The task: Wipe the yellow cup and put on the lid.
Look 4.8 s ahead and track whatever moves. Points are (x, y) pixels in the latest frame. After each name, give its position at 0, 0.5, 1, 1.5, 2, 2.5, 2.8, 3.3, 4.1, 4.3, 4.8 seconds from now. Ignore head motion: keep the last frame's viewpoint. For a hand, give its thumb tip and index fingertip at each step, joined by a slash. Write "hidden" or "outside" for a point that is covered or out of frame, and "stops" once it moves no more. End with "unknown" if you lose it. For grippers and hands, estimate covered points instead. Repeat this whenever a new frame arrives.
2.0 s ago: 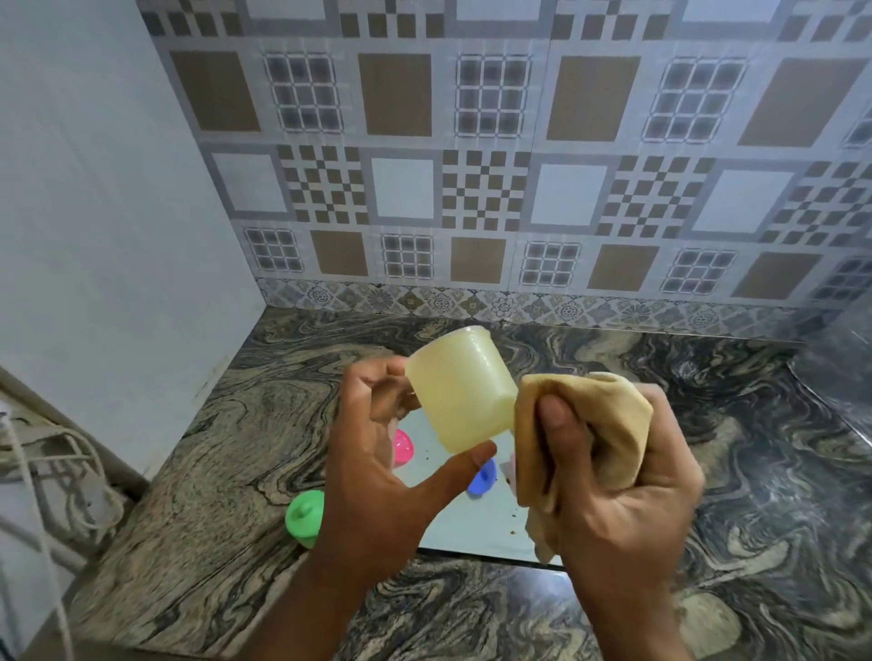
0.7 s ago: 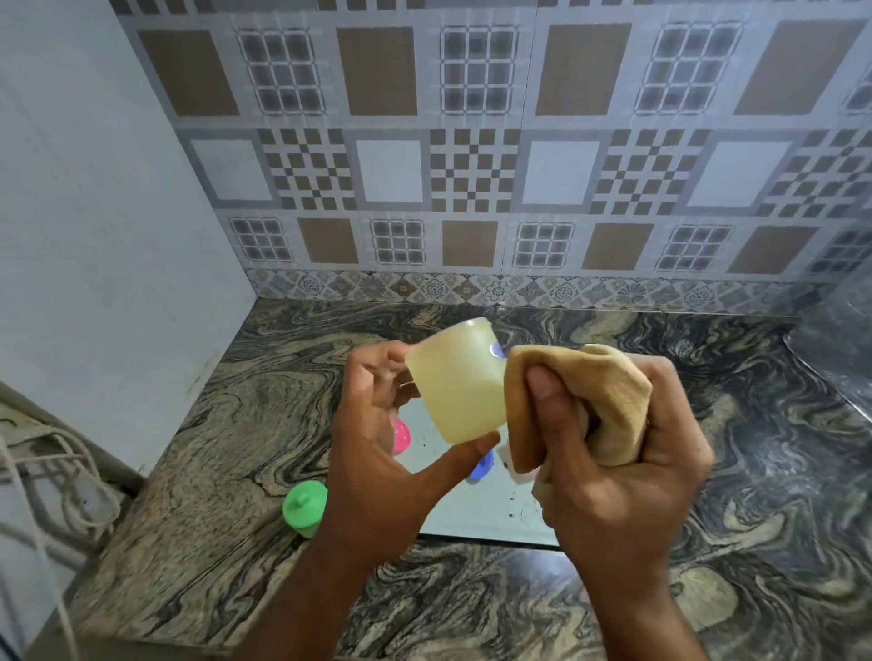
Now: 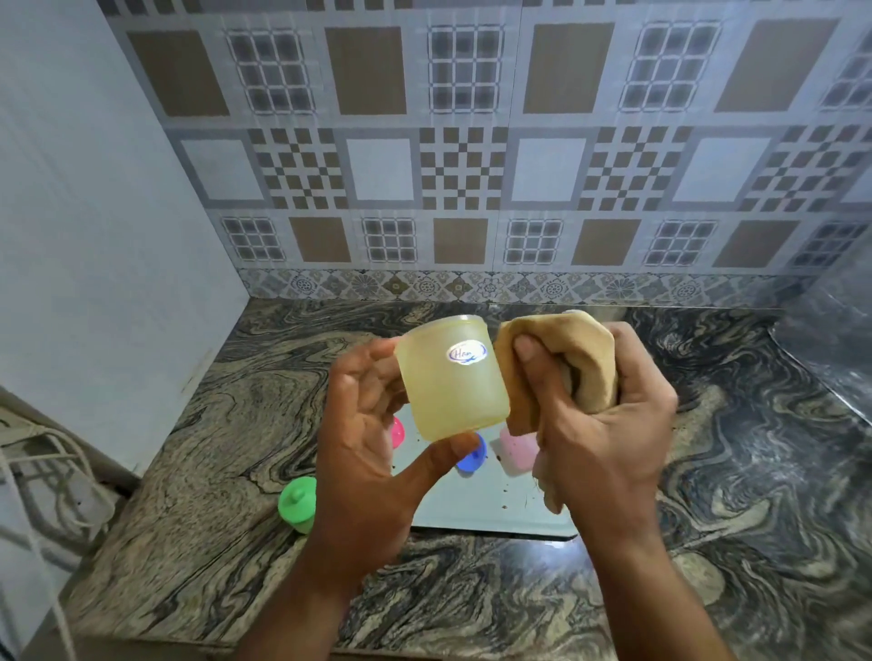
translucent yellow cup: (452, 377) (418, 400) (398, 386) (301, 406) (319, 444) (326, 443) stops
yellow lid with knob: hidden hidden hidden hidden (519, 400) (519, 400) (519, 400) (539, 377) (507, 398) (515, 435) (496, 436)
tan cloth: (561, 364) (511, 403) (502, 394) (516, 412) (546, 423) (673, 454) (748, 501) (785, 538) (592, 409) (581, 408) (620, 394)
left hand: (474, 424)/(398, 340) (422, 389)/(401, 357) (389, 366)/(431, 356) (328, 419)/(300, 384) (347, 460)/(320, 427) (475, 435)/(473, 423) (496, 398)/(518, 392) (535, 374)/(535, 376) (473, 392)/(493, 393) (488, 418)/(497, 422) (471, 418)/(475, 413)
right hand: (529, 343)/(546, 349) (473, 389)/(485, 385) (475, 375)/(490, 373) (487, 387)/(506, 399) (523, 404)/(533, 405) (652, 424)/(659, 435) (724, 470)/(731, 483) (755, 499)/(766, 512) (561, 387)/(589, 398) (541, 391)/(572, 407) (585, 380)/(599, 382)

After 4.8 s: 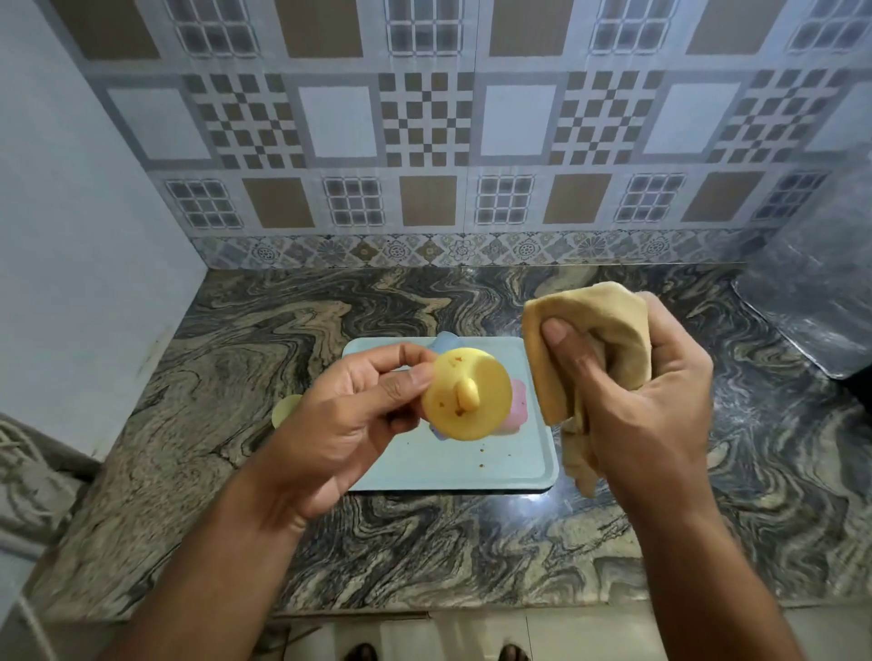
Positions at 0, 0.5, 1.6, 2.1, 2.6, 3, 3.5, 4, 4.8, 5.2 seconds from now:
yellow lid with knob: (466, 394) (468, 363) (453, 367) (498, 383) (477, 361) (493, 398) (476, 369) (453, 345) (441, 343) (448, 354)
tan cloth: (590, 343) (553, 342) (540, 354) (584, 331) (559, 363) (539, 327) (546, 339) (578, 359) (580, 337) (546, 331)
left hand: (438, 376)/(444, 372) (438, 364)/(471, 340) (445, 373)/(476, 354) (483, 388)/(504, 370) (463, 356)/(492, 345) (482, 395)/(496, 391) (463, 357)/(489, 352) (431, 345)/(450, 341) (424, 334)/(436, 333) (435, 348)/(445, 345)
right hand: (555, 331)/(569, 333) (519, 327)/(525, 320) (496, 347)/(513, 337) (547, 311)/(561, 316) (522, 341)/(552, 352) (499, 311)/(543, 336) (508, 326)/(542, 338) (541, 344)/(579, 362) (547, 328)/(555, 320) (507, 308)/(523, 314)

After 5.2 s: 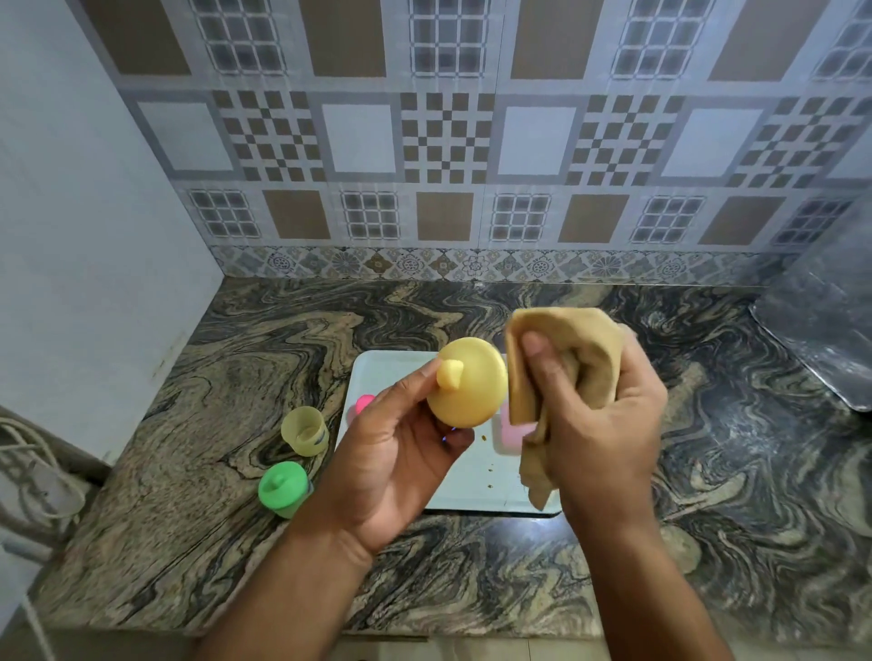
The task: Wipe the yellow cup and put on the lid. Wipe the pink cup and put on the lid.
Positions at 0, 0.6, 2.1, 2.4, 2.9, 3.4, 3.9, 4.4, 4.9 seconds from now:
yellow lid with knob: (467, 383) (467, 364) (306, 421) (307, 423) (297, 425) stops
translucent pink cup: (512, 431) (512, 431) (512, 431) (512, 431) (512, 431) (537, 417) (613, 355) (485, 387) (415, 350)
tan cloth: (565, 361) (551, 373) (493, 424) (504, 418) (614, 419) (681, 472) (680, 433) (550, 353) (568, 399)
left hand: (455, 379)/(463, 372) (466, 377)/(448, 329) (307, 425)/(289, 421) (306, 431)/(291, 424) (391, 411)/(385, 395) (528, 447)/(524, 392) (543, 408)/(531, 331) (496, 421)/(465, 322) (484, 406)/(399, 308)
right hand: (527, 337)/(542, 342) (511, 374)/(516, 358) (463, 419)/(485, 423) (472, 415)/(496, 419) (575, 410)/(591, 400) (637, 456)/(657, 451) (634, 410)/(668, 420) (495, 337)/(544, 346) (519, 389)/(541, 373)

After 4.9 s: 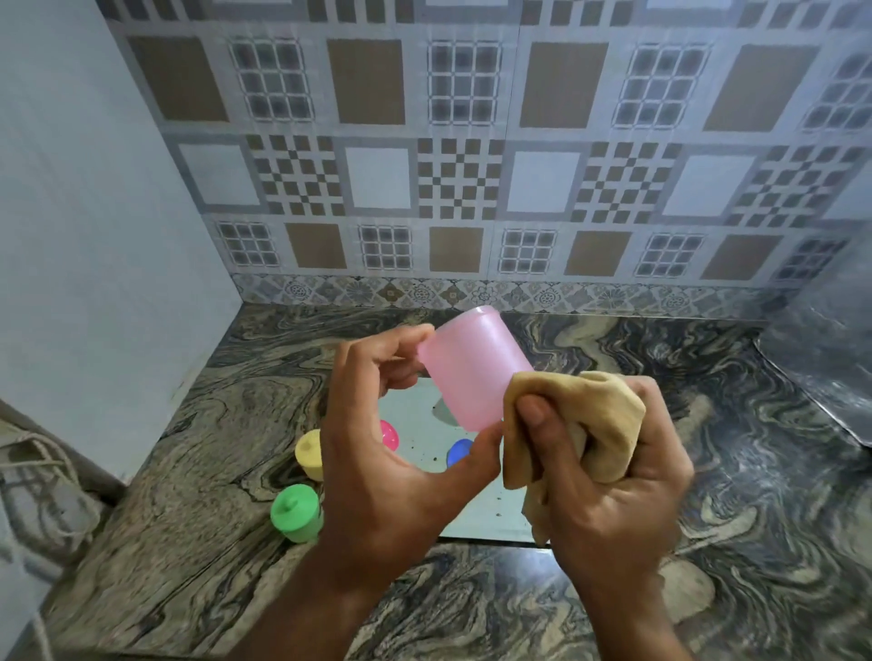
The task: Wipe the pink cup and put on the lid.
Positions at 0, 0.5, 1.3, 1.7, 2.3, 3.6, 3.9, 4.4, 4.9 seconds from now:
translucent pink cup: (474, 367) (523, 408) (485, 376) (488, 386) (502, 390) (515, 370) (524, 369) (516, 361) (524, 363)
tan cloth: (578, 421) (589, 355) (573, 421) (587, 378) (566, 401) (589, 425) (595, 417) (589, 406) (544, 432)
left hand: (500, 427)/(424, 336) (510, 452)/(455, 360) (495, 420)/(431, 324) (491, 439)/(420, 357) (492, 433)/(448, 350) (495, 433)/(433, 344) (512, 431)/(446, 358) (501, 420)/(433, 331) (501, 421)/(436, 348)
right hand: (532, 411)/(553, 397) (541, 341)/(570, 348) (528, 408)/(552, 399) (549, 358)/(564, 361) (521, 379)/(543, 381) (564, 400)/(560, 397) (562, 387)/(576, 394) (564, 372)/(576, 381) (508, 398)/(534, 414)

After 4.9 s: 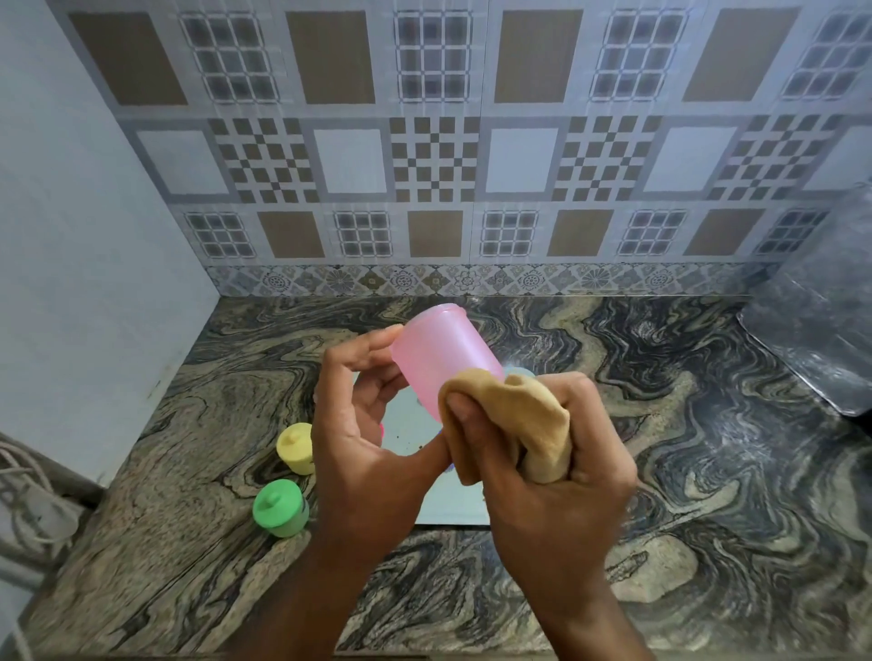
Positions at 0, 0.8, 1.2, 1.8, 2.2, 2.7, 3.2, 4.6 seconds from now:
translucent pink cup: (444, 357) (457, 388) (431, 365) (434, 378) (365, 361) (309, 378) (318, 396) (315, 409)
bright pink lid with knob: (367, 427) (367, 427) (367, 427) (367, 427) (367, 427) (367, 427) (367, 427) (423, 368)
tan cloth: (511, 421) (537, 375) (539, 390) (540, 370) (533, 383) (530, 390) (552, 397) (540, 401)
left hand: (469, 411)/(399, 338) (482, 432)/(422, 346) (468, 415)/(388, 340) (416, 377)/(434, 343) (339, 378)/(376, 322) (327, 389)/(299, 365) (343, 408)/(313, 382) (405, 369)/(392, 381)
right hand: (473, 388)/(502, 403) (486, 359)/(520, 360) (506, 371)/(514, 367) (508, 353)/(515, 347) (506, 369)/(512, 365) (503, 369)/(516, 372) (526, 375)/(536, 378) (507, 386)/(531, 399)

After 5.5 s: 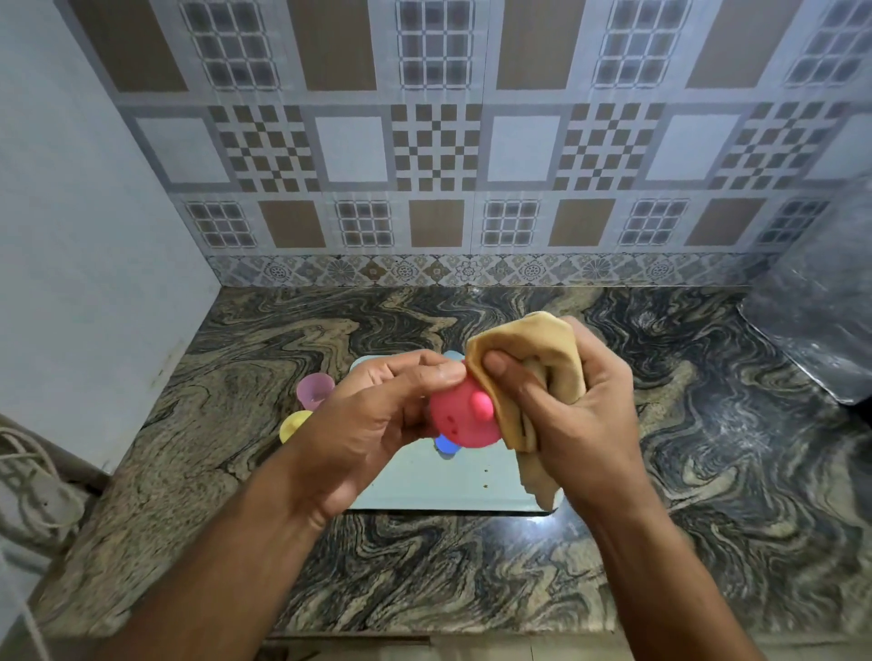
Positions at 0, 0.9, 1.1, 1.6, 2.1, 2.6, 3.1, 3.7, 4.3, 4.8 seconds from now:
bright pink lid with knob: (467, 410) (508, 363) (497, 378) (473, 379) (464, 368) (467, 366) (464, 359) (481, 375) (482, 387) (475, 394)
tan cloth: (531, 368) (579, 377) (578, 383) (583, 365) (590, 357) (555, 373) (557, 376) (602, 346) (566, 380) (584, 360)
left hand: (453, 373)/(471, 381) (510, 429)/(505, 391) (519, 424)/(515, 396) (473, 405)/(477, 402) (455, 394)/(460, 383) (457, 383)/(478, 365) (449, 354)/(476, 351) (462, 378)/(484, 356) (484, 393)/(493, 371) (461, 392)/(479, 375)
right hand: (491, 361)/(497, 351) (572, 336)/(551, 343) (540, 358)/(557, 364) (535, 357)/(573, 361) (549, 339)/(566, 335) (513, 355)/(546, 363) (519, 364)/(534, 358) (561, 323)/(570, 321) (520, 361)/(547, 363) (542, 344)/(553, 339)

